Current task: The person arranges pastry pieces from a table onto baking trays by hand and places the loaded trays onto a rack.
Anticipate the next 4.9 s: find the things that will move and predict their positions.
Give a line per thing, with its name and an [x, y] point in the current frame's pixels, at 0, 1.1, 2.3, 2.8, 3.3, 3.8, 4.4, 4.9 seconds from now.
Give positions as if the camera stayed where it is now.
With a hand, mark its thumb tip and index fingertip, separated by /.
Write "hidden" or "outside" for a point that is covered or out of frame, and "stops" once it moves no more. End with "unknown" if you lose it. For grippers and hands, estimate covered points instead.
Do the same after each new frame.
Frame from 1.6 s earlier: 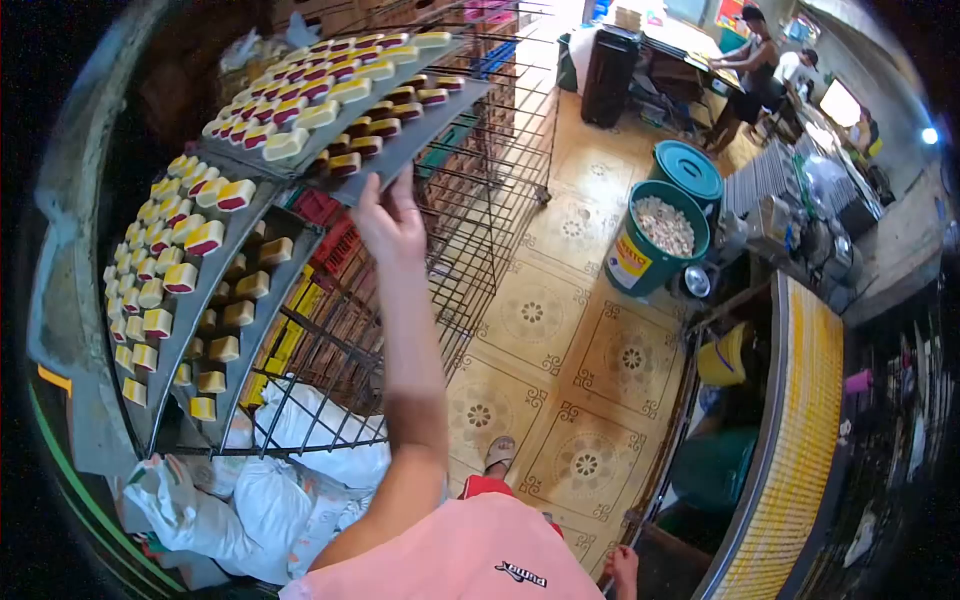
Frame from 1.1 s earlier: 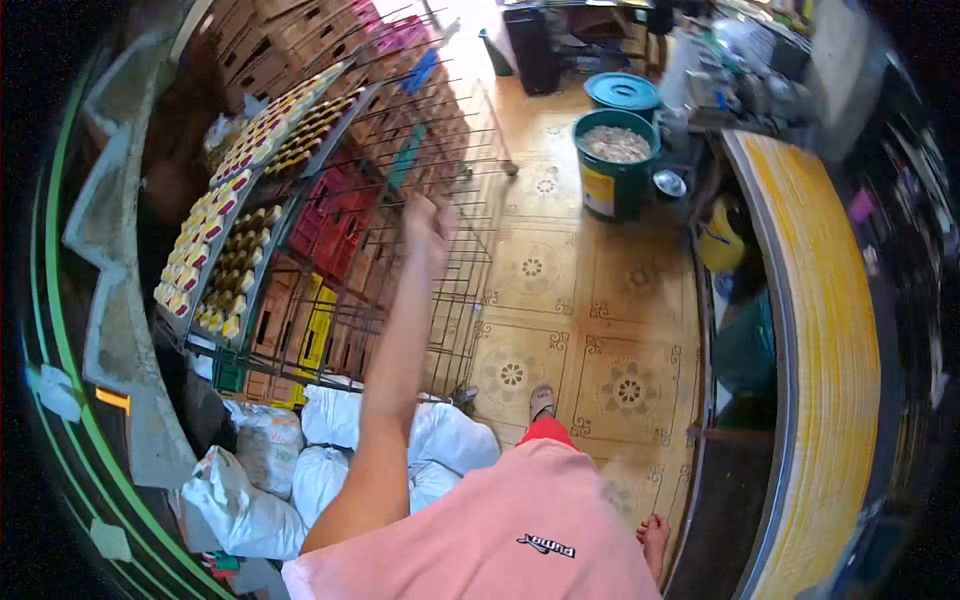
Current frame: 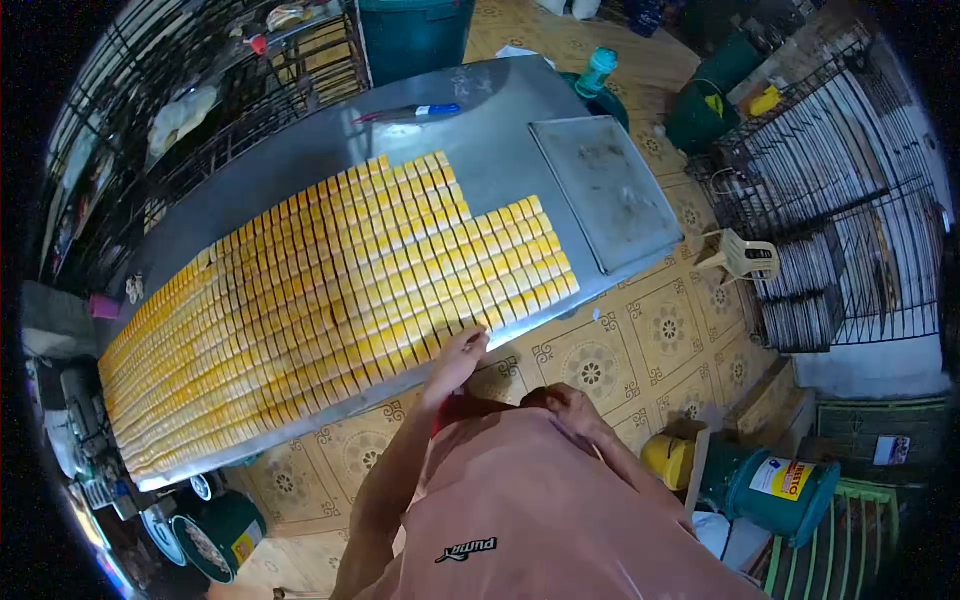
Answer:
strip of yellow pastry pieces: [509, 213] [508, 217] [568, 160] [578, 155] [591, 150] [605, 149] hidden hidden
left hand: [484, 338]/[482, 333] [507, 219]/[499, 211] [573, 149]/[557, 150] [584, 141]/[569, 141] [596, 138]/[585, 139] [606, 138]/[598, 136] [560, 163]/[553, 157] [497, 234]/[490, 232]
right hand: [548, 400]/[546, 391] [517, 219]/[508, 216] [576, 142]/[567, 135] [589, 142]/[579, 135] [601, 138]/[593, 133] [614, 136]/[605, 129] [621, 151]/[615, 144] [522, 228]/[513, 223]

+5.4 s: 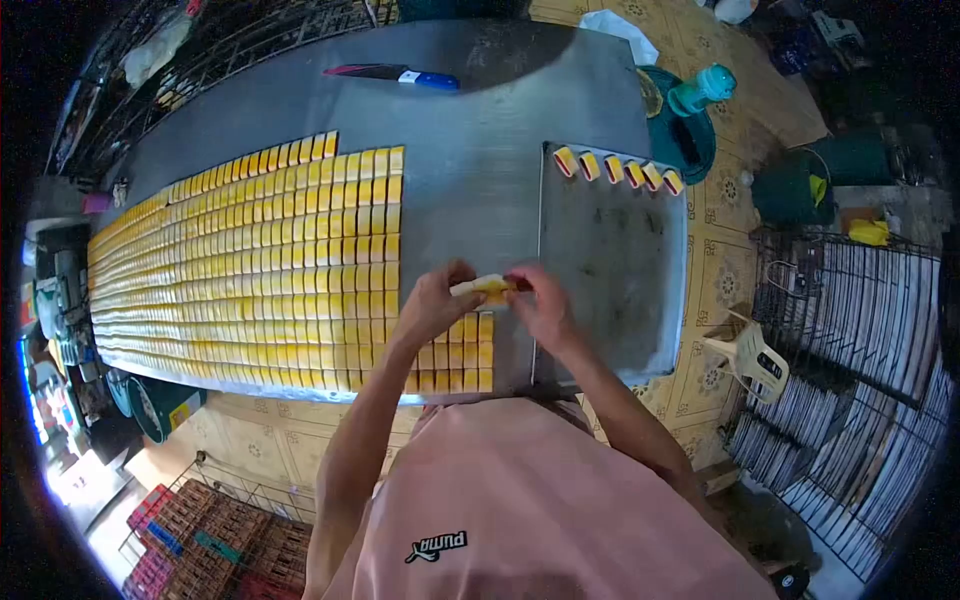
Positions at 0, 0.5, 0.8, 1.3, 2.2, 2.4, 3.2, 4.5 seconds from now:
strip of yellow pastry pieces: [485, 288] [546, 241] [561, 242] [580, 240] [641, 243] [663, 222] hidden hidden
strip of yellow pastry pieces: [458, 330] [458, 330] [458, 330] [458, 330] [458, 330] [458, 330] [426, 327] [547, 293]
left hand: [482, 296]/[474, 274] [553, 234]/[541, 223] [571, 232]/[552, 222] [593, 237]/[575, 224] [650, 238]/[638, 226] [667, 214]/[660, 197] [414, 324]/[413, 314] [553, 282]/[539, 269]
right hand: [511, 291]/[511, 272] [573, 193]/[569, 179] [604, 207]/[601, 193] [618, 208]/[612, 190] [674, 232]/[674, 218] [676, 218]/[677, 201] [442, 330]/[439, 318] [596, 239]/[593, 226]

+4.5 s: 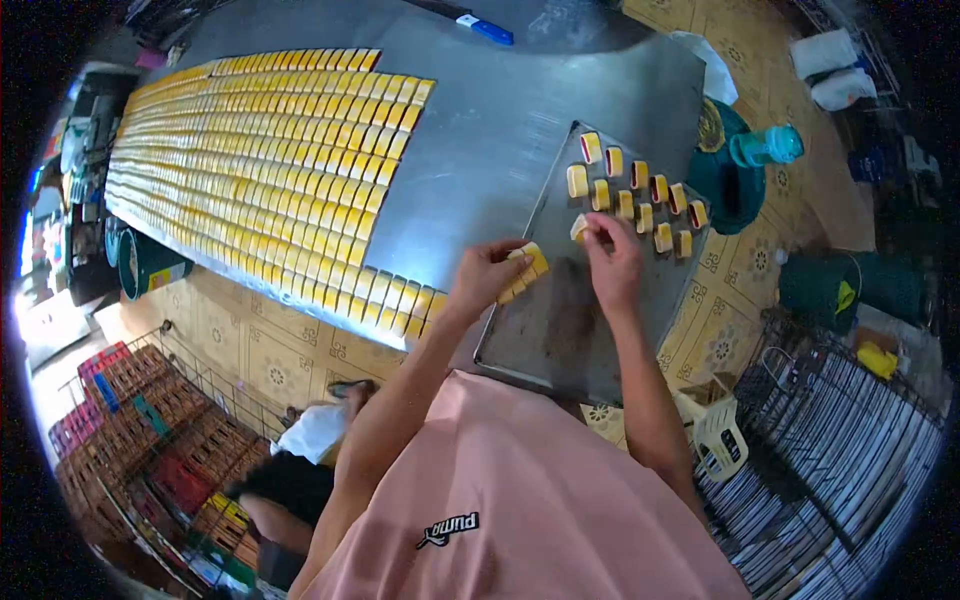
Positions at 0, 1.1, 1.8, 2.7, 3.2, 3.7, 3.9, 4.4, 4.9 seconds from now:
strip of yellow pastry pieces: [522, 271] [574, 276] [590, 284] hidden hidden hidden hidden hidden hidden
yellow pastry piece: [579, 228] [562, 214] stops
left hand: [529, 260]/[522, 244] [582, 271]/[569, 257] [602, 285]/[592, 266] [637, 271]/[636, 249] [408, 409]/[405, 406] [210, 559]/[216, 543] [218, 591]/[219, 587] [208, 540]/[220, 515] [291, 502]/[290, 474]
right hand: [589, 232]/[591, 217] [608, 267]/[609, 250] [631, 278]/[633, 263] [673, 306]/[679, 293] [482, 353]/[469, 331] [310, 475]/[300, 453] [298, 478]/[292, 455] [280, 468]/[279, 449] [310, 472]/[305, 456]

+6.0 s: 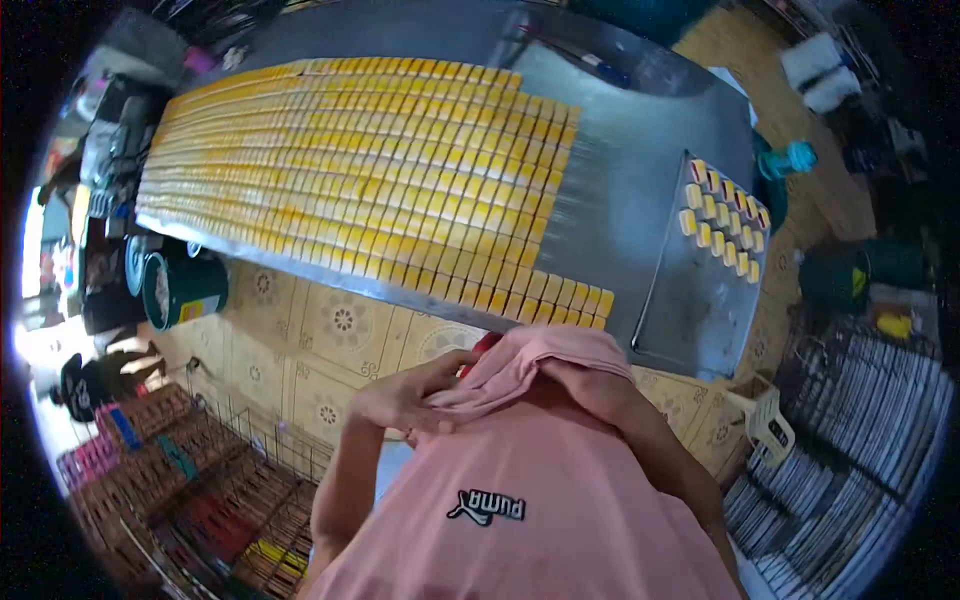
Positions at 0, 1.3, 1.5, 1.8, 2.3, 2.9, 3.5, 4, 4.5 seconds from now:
strip of yellow pastry pieces: [571, 294] [620, 290] [655, 290] [658, 292] [667, 294] [696, 298] [718, 314] hidden hidden
left hand: [444, 424]/[486, 368] [629, 291]/[620, 273] [666, 288]/[655, 272] [671, 280]/[660, 275] [681, 289]/[666, 277] [708, 300]/[698, 282] [723, 311]/[717, 293] [737, 288]/[740, 273] [528, 302]/[527, 296]
right hand: [534, 363]/[502, 370] [648, 290]/[653, 273] [685, 275]/[686, 264] [686, 260]/[686, 246] [703, 265]/[702, 253] [722, 285]/[724, 268] [732, 313]/[733, 298] [755, 304]/[754, 293] [601, 324]/[596, 308]

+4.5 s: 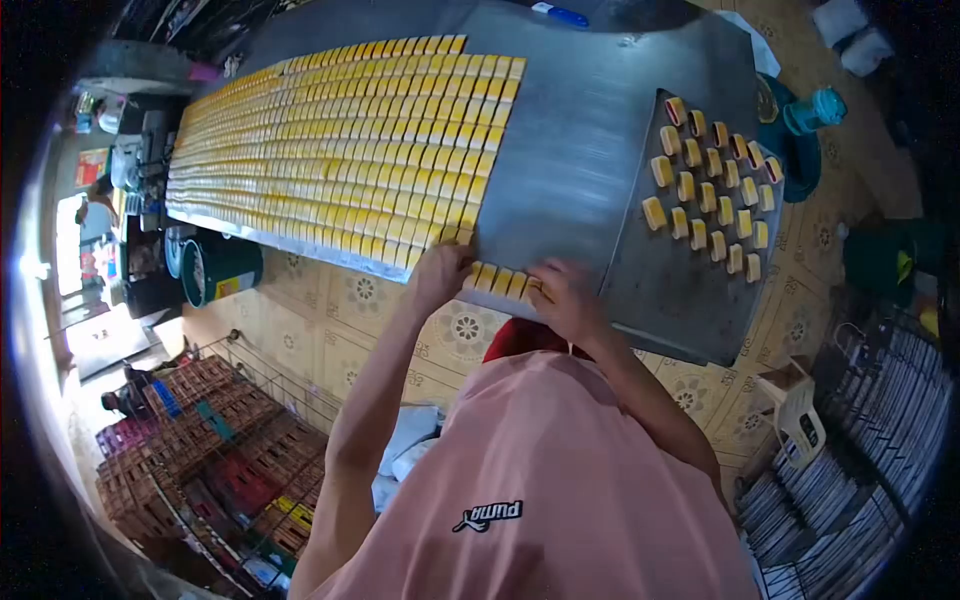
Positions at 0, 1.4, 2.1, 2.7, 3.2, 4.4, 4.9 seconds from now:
strip of yellow pastry pieces: [498, 280] [631, 301] [660, 297] [697, 311] hidden hidden hidden
left hand: [468, 266]/[469, 259] [642, 294]/[635, 273] [666, 297]/[656, 276] [700, 317]/[696, 296] [733, 286]/[735, 267] [449, 110]/[456, 103] [395, 42]/[400, 42]
right hand: [535, 289]/[530, 271] [665, 287]/[662, 268] [690, 268]/[688, 251] [721, 302]/[721, 282] [753, 307]/[760, 284] [500, 126]/[504, 120] [429, 30]/[432, 22]

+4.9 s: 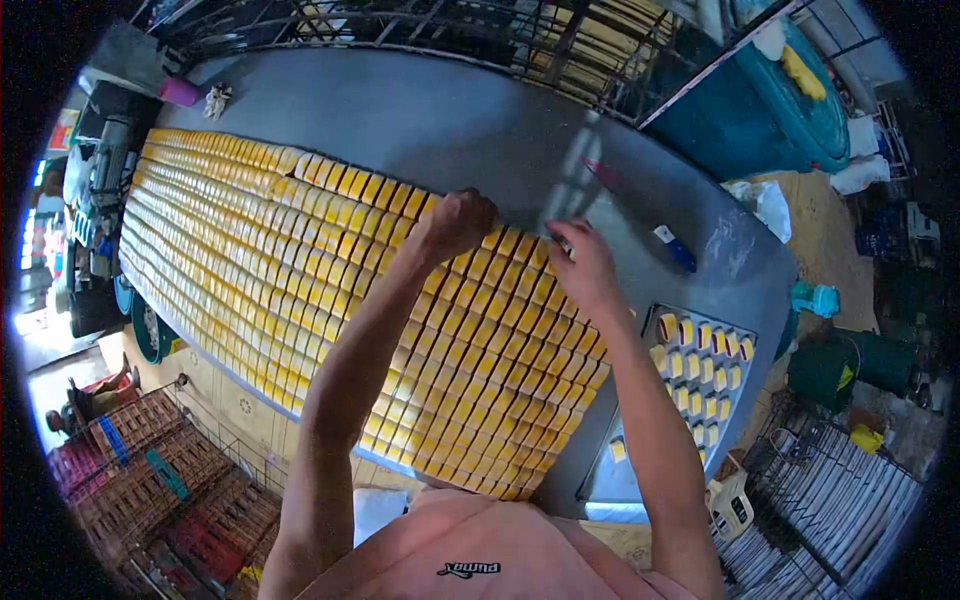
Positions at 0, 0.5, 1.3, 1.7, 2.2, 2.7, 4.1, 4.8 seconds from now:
grey metal baking tray: [675, 408] [675, 408] [675, 408] [675, 408] [675, 408] [675, 408] [675, 408] [647, 365]
strip of yellow pastry pieces: [510, 237] [538, 246] [559, 499] [572, 509] [577, 514] [590, 513] [637, 508] hidden
left hand: [484, 218]/[488, 216] [527, 246]/[528, 232] [568, 500]/[565, 483] [581, 507]/[575, 487] [587, 509]/[577, 492] [594, 514]/[585, 495] [641, 506]/[641, 491] [610, 491]/[606, 477]
right hand: [551, 246]/[552, 227] [565, 240]/[567, 222] [601, 495]/[605, 484] [610, 487]/[613, 479] [639, 498]/[646, 489] [630, 505]/[632, 496] [649, 509]/[650, 497] [696, 484]/[700, 476]

